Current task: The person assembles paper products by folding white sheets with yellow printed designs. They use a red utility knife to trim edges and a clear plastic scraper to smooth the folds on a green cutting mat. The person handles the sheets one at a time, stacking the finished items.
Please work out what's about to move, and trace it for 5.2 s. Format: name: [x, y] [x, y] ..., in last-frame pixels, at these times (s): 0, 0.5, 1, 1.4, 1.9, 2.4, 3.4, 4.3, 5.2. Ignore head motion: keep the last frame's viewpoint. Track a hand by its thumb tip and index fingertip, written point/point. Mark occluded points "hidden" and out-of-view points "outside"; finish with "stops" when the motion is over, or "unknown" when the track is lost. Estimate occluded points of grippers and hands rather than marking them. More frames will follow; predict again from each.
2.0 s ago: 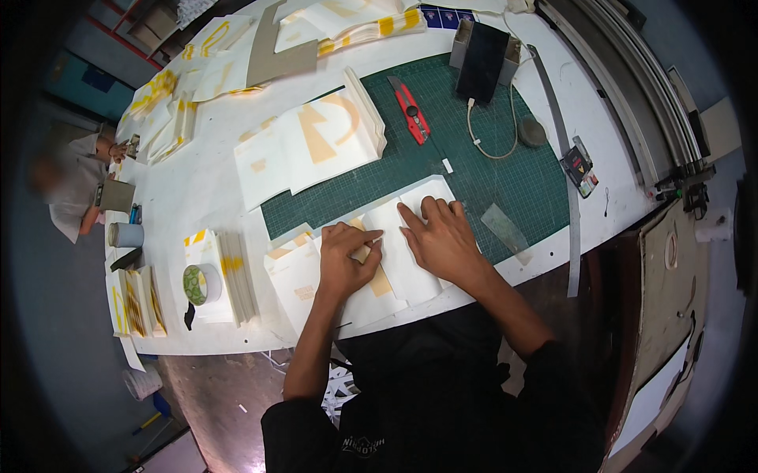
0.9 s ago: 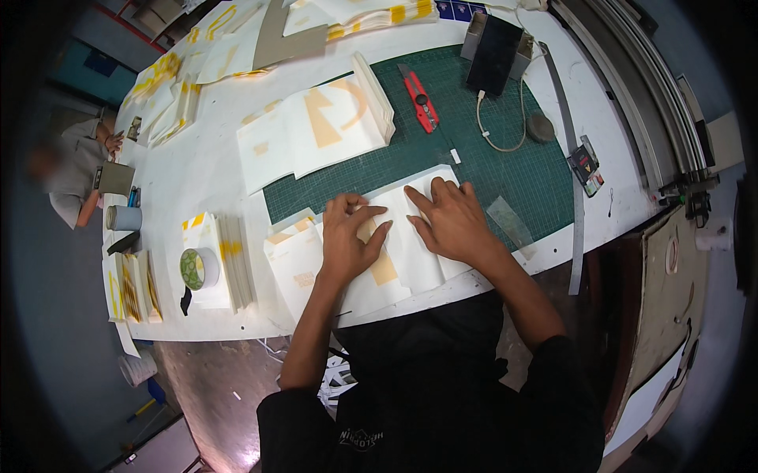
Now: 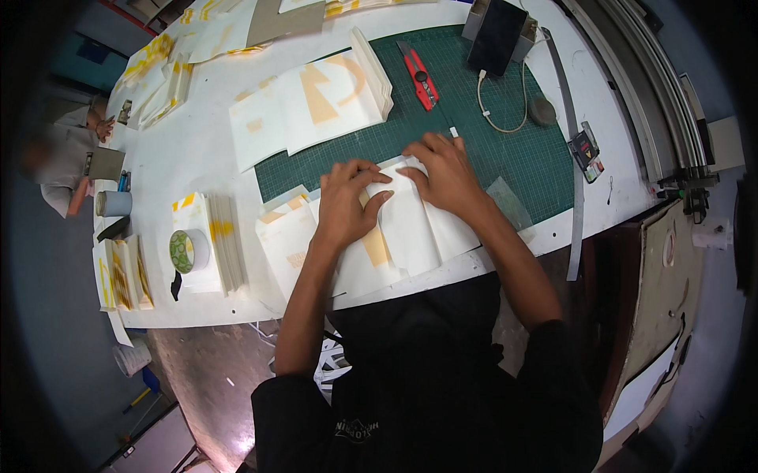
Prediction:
clear plastic scraper: [510, 207] [510, 207] [510, 207] [510, 207] [510, 207] [510, 207] [510, 207] [509, 204] [408, 145]
left hand: [387, 195]/[386, 184] [385, 196]/[384, 179] [382, 183]/[363, 150] [417, 224]/[422, 187] [415, 224]/[422, 186] [414, 223]/[413, 185] [398, 217]/[391, 183] [412, 258]/[389, 201] [413, 259]/[389, 202]
right hand: [406, 176]/[408, 159] [445, 281]/[447, 232] [458, 247]/[480, 218] [466, 241]/[490, 217] [462, 237]/[480, 223] [460, 237]/[484, 219] [422, 280]/[427, 255] [495, 219]/[507, 203] [418, 161]/[410, 139]

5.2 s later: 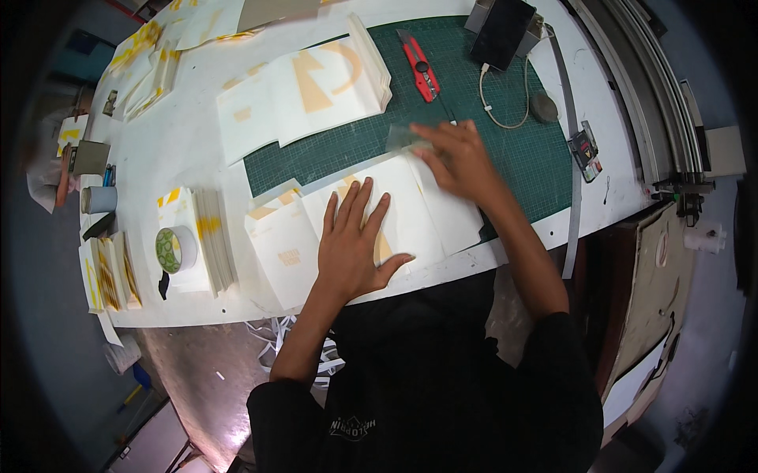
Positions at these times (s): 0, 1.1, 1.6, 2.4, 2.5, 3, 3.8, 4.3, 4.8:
white paper sheet with yellow logo: [367, 222] [370, 226] [369, 223] [367, 223] [363, 224] [257, 227] [294, 88] [307, 86] [310, 84]
clear plastic scraper: [409, 138] [514, 205] stops
left hand: [409, 256]/[386, 197] [365, 228]/[350, 185] [382, 232]/[377, 199] [425, 243]/[421, 187] [431, 256]/[415, 191] [338, 256]/[319, 249] [340, 117]/[341, 72] [379, 118]/[356, 75] [307, 237]/[285, 218]
right hand: [417, 154]/[410, 131] [429, 270]/[434, 230] [462, 243]/[493, 214] [455, 235]/[473, 227] [452, 240]/[464, 235] [341, 334]/[351, 292] [480, 72]/[507, 49] [482, 185]/[510, 153] [501, 218]/[513, 206]

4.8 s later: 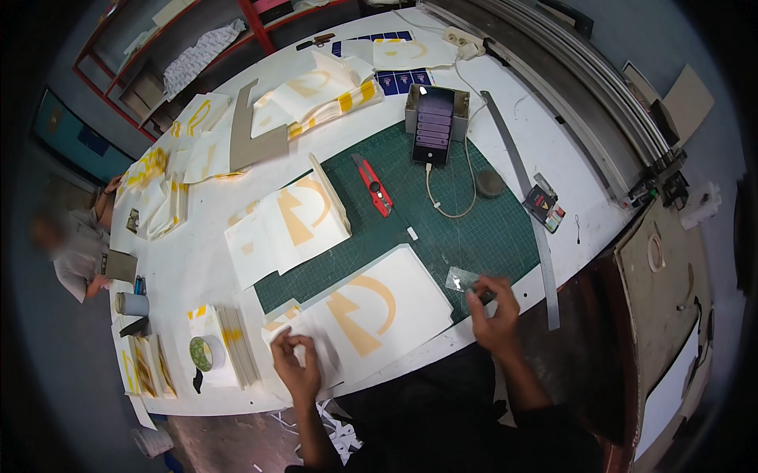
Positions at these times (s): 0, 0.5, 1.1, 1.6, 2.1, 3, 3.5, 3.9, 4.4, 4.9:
left hand: [312, 342]/[292, 328] [397, 367]/[382, 355] [400, 369]/[389, 365] [402, 371]/[397, 368] [400, 371]/[395, 368] [401, 377]/[393, 370] [395, 374]/[390, 367] [398, 379]/[397, 376] [403, 384]/[404, 379] [402, 391]/[403, 388]
right hand: [467, 297]/[475, 284] [403, 362]/[380, 365] [413, 367]/[408, 389] [410, 369]/[419, 397] [407, 368]/[416, 392] [405, 380]/[414, 378] [404, 377]/[411, 389] [406, 377]/[408, 402] [409, 383]/[410, 412] [406, 393]/[416, 422]

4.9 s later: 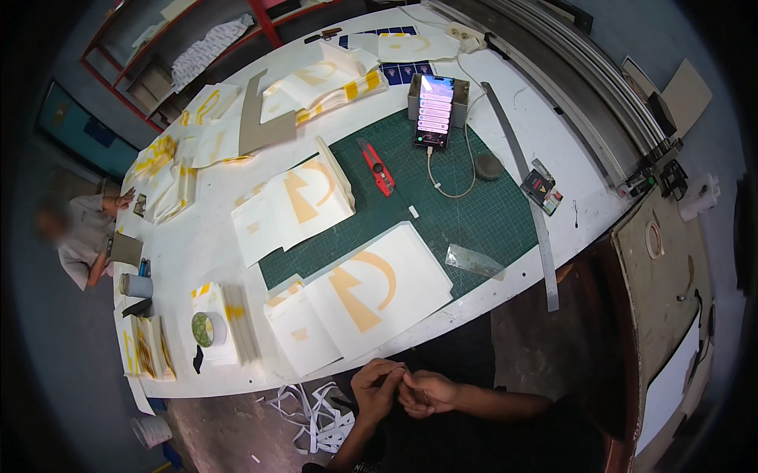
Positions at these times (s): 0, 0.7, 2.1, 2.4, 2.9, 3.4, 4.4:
clear plastic scraper: [475, 261] [475, 261] [475, 261] [475, 261] [475, 261] [475, 261] [484, 242]
left hand: [401, 370]/[401, 366] [396, 378]/[394, 383] [402, 368]/[399, 369] [403, 372]/[397, 372] [399, 372]/[397, 372] [376, 373]/[377, 375] [353, 389]/[351, 397]
right hand: [405, 371]/[414, 402] [403, 383]/[418, 383] [410, 371]/[416, 394] [404, 375]/[413, 396] [406, 376]/[417, 383] [407, 384]/[423, 379] [483, 253]/[488, 239]

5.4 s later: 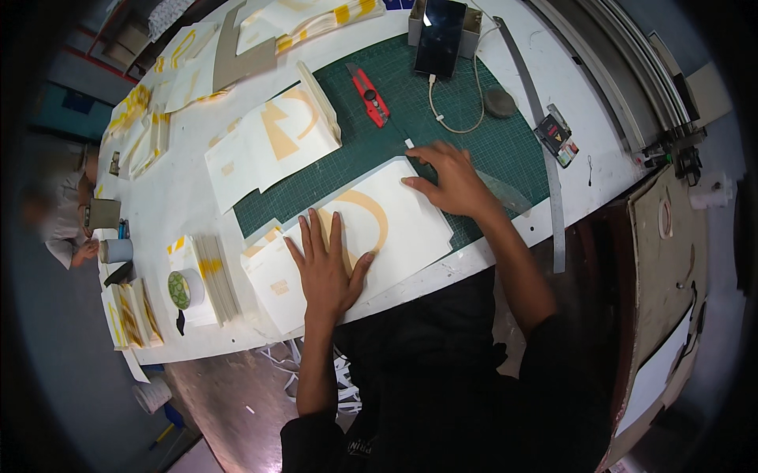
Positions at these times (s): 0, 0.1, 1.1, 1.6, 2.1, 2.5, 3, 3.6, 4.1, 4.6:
right hand: [408, 182]/[412, 156] [405, 181]/[407, 157] [403, 182]/[405, 162] [411, 194]/[418, 171] [418, 205]/[413, 183] [424, 209]/[413, 183] [419, 210]/[411, 184] [420, 213]/[403, 196] [427, 239]/[431, 219] [387, 286]/[377, 257]

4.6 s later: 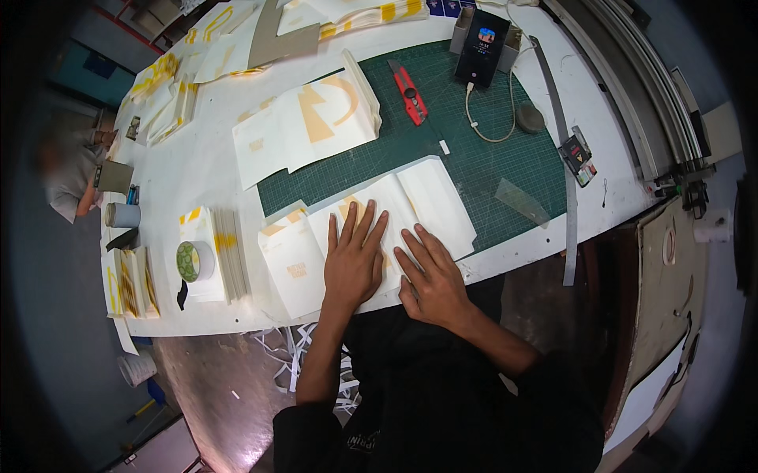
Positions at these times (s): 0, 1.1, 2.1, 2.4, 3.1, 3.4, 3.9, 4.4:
left hand: [376, 249]/[384, 211] [384, 247]/[379, 216] [387, 246]/[382, 215] [388, 245]/[382, 215] [387, 213]/[379, 204] stops
right hand: [405, 280]/[400, 251] [403, 217]/[398, 197] [398, 213]/[402, 198] [399, 208]/[405, 201] [403, 209]/[404, 197] [405, 206]/[404, 196] [403, 197]/[401, 176] [443, 280]/[436, 242]

